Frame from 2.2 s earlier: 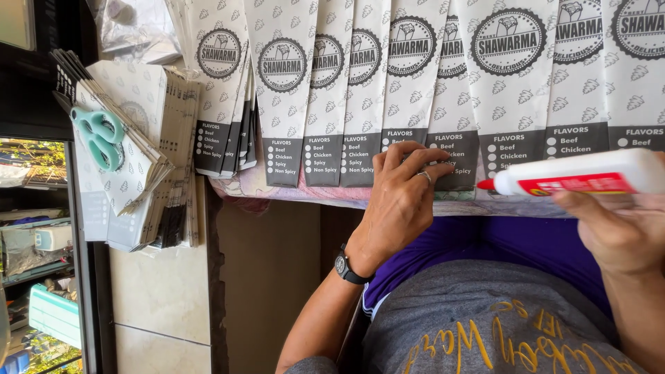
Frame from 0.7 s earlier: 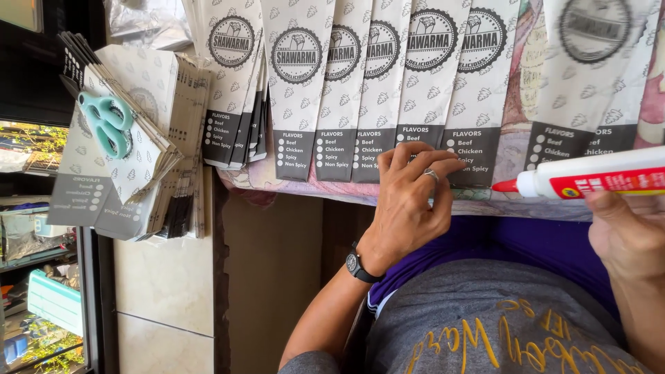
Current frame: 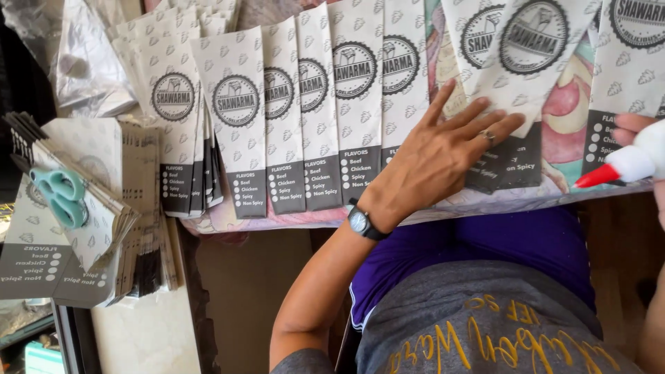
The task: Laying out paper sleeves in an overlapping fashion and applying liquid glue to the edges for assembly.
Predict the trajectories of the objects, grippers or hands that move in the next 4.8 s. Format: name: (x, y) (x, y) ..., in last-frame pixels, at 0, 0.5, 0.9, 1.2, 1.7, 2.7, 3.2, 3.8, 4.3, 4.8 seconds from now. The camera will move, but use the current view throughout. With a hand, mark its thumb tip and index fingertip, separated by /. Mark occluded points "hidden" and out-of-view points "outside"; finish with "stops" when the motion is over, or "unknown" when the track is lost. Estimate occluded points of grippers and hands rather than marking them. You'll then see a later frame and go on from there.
white glue bottle with red cap: (636, 159) (572, 177) (655, 171) outside outside (660, 174) (597, 178) (518, 157) (424, 176) (445, 175)
printed shawarma paper sleeve: (525, 75) (475, 81) (462, 84) (475, 70) (473, 72) (472, 69) (451, 80) (454, 92) stops
printed shawarma paper sleeve: (629, 68) (629, 68) (629, 68) (629, 68) (648, 70) (596, 64) stops
left hand: (458, 145)/(520, 114) (446, 147)/(488, 115) (484, 143)/(497, 101) (484, 130)/(534, 96) (553, 140)/(614, 123) (455, 140)/(512, 105) (441, 156)/(487, 122) (362, 185)/(361, 182) (355, 215)/(357, 184) (357, 204)/(357, 187)
right hand: (645, 150)/(612, 111) (581, 191)/(552, 148) outside/(618, 147) outside/(661, 137) outside (652, 180)/(610, 145) (611, 186)/(565, 151) (520, 174)/(528, 134) (415, 200)/(432, 171) (433, 197)/(448, 167)

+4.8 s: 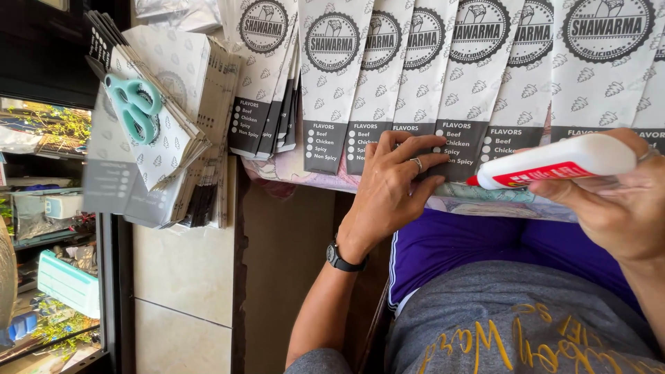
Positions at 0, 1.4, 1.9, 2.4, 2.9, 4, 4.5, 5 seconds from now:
white glue bottle with red cap: (556, 164) outside outside outside outside outside outside (552, 132)
printed shawarma paper sleeve: (596, 73) (596, 73) outside (641, 72) (627, 65) (606, 74) stops
printed shawarma paper sleeve: (655, 99) (655, 99) (655, 99) (655, 99) outside outside outside hidden
left hand: (442, 178)/(448, 159) (590, 138)/outside (581, 161)/(653, 142) (587, 165)/(643, 134) (588, 124)/outside (505, 130)/(587, 81) (496, 136)/(522, 103) (416, 161)/(416, 151)
right hand: (533, 186)/(563, 157) outside outside/(662, 169) outside/(656, 168) outside outside outside/(643, 134) (541, 155)/(551, 126)

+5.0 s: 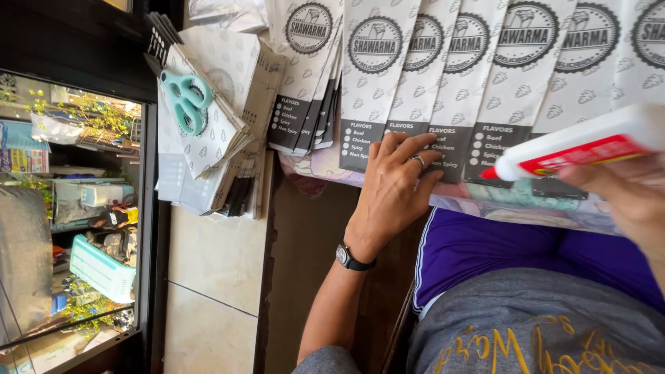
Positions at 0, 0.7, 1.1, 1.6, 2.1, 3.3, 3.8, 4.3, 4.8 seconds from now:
white glue bottle with red cap: (582, 148) (522, 160) (530, 159) (541, 169) (562, 130) (454, 156) (482, 153) (420, 138) (376, 144)
left hand: (439, 169)/(439, 160) (432, 187)/(436, 162) (436, 171)/(436, 163) (425, 164)/(435, 158) (400, 161)/(400, 151) (383, 180)/(395, 157) (359, 162)/(381, 152) (360, 162)/(364, 156) (340, 192)/(342, 157)
right hand: (569, 170)/(581, 141) (504, 180)/(531, 156) (505, 182)/(518, 156) (513, 187)/(525, 164) (562, 149)/(571, 106) (440, 180)/(457, 154) (469, 173)/(493, 146) (410, 158)/(426, 131) (371, 168)/(381, 141)

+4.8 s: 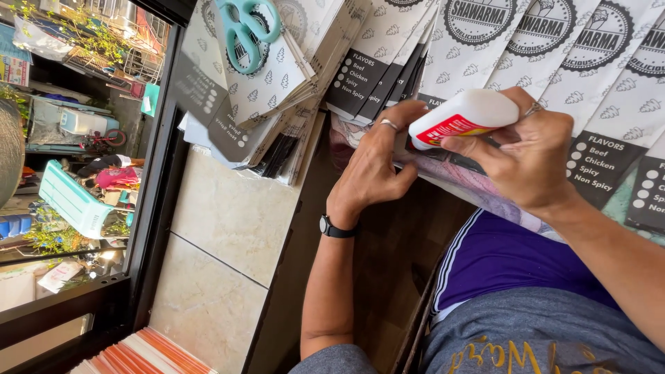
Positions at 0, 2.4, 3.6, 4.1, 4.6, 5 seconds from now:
left hand: (401, 164)/(419, 124) (489, 69)/(463, 69) outside outside outside outside
right hand: (449, 143)/(469, 114) outside outside outside outside outside

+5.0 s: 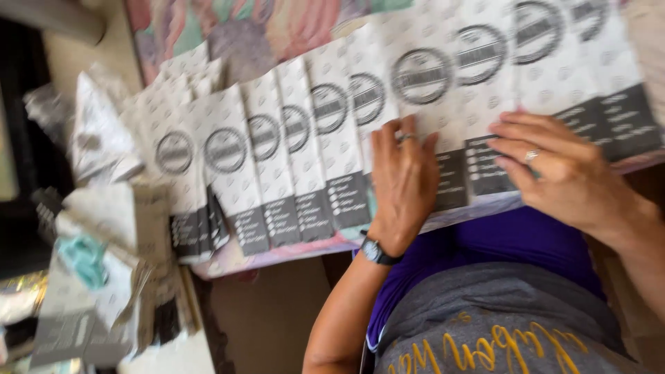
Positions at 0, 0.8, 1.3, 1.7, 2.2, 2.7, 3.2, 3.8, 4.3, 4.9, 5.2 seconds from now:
left hand: (431, 133)/(410, 118) (564, 128)/(588, 97) (558, 135)/(579, 97) outside outside outside outside outside outside (661, 143)/outside outside
right hand: (498, 160)/(489, 144) outside outside/(634, 124) outside outside outside outside outside outside outside outside

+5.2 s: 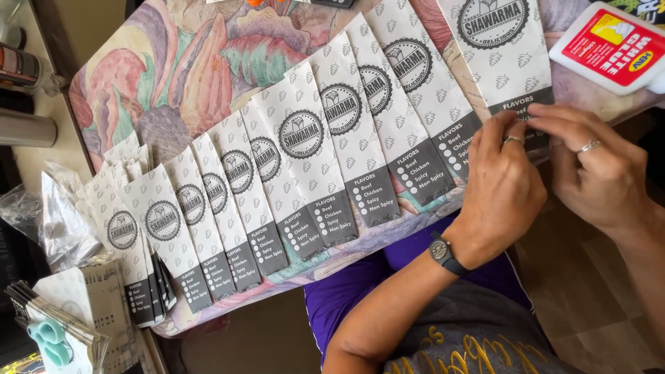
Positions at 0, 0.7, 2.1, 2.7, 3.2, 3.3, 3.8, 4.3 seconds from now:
left hand: (517, 163)/(523, 125) (466, 187)/(463, 193) (465, 176)/(458, 159) (481, 167)/(461, 158) (458, 185)/(465, 157) (461, 185)/(467, 159) (427, 207)/(424, 194) (420, 204)/(422, 206)
right hand: (573, 120)/(541, 112) (504, 168)/(499, 160) (495, 147)/(496, 142) (494, 144)/(493, 144) (499, 135)/(485, 141) (515, 135)/(487, 138) (455, 201)/(443, 184) (456, 187)/(452, 187)

